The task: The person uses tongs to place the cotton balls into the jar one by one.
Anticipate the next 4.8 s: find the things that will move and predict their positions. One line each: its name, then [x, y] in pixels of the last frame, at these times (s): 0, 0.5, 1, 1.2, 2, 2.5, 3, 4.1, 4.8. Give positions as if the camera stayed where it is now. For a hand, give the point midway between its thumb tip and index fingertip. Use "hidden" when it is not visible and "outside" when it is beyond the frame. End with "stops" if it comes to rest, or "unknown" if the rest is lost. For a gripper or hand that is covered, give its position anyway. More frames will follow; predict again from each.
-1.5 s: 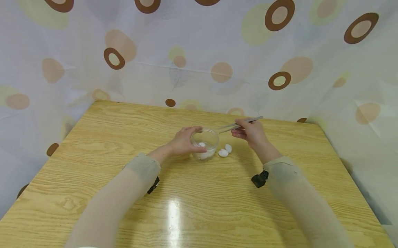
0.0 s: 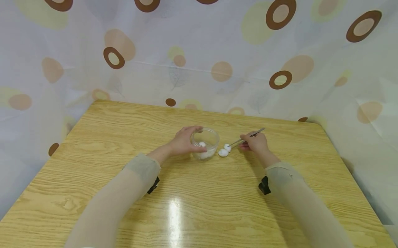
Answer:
metal tongs: [246, 138] [249, 137] [253, 134] [254, 132] [255, 131] [250, 129] [240, 126] [229, 127] [235, 127]
white cotton ball: [228, 147] [229, 145] [232, 140] [232, 137] [232, 137] [226, 134] [216, 133] [207, 135] hidden
right hand: [245, 136] [248, 134] [253, 131] [254, 129] [254, 128] [249, 126] [240, 123] [231, 124] [236, 124]

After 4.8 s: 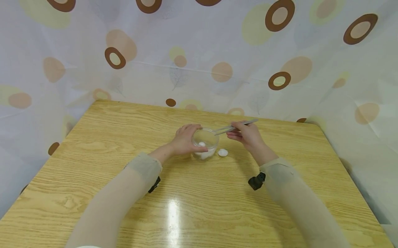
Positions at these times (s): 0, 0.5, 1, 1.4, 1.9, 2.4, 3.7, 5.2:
metal tongs: [235, 127] [248, 134] [244, 141] [241, 142] [240, 143] [242, 140] [254, 127] [241, 124]
white cotton ball: [223, 152] [223, 152] [223, 152] [223, 152] [222, 153] [222, 149] [229, 131] [217, 131]
right hand: [236, 124] [245, 130] [242, 138] [240, 139] [239, 140] [242, 137] [254, 124] [240, 121]

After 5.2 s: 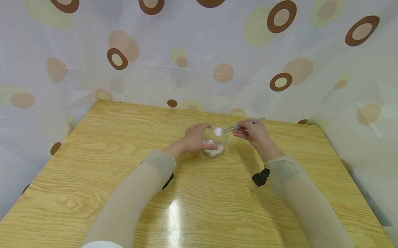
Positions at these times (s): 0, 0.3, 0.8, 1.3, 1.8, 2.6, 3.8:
metal tongs: [243, 125] [243, 126] [247, 126] [253, 125] [255, 131] [252, 140] [243, 151]
right hand: [242, 122] [242, 122] [245, 122] [255, 119] [255, 126] [252, 133] [243, 144]

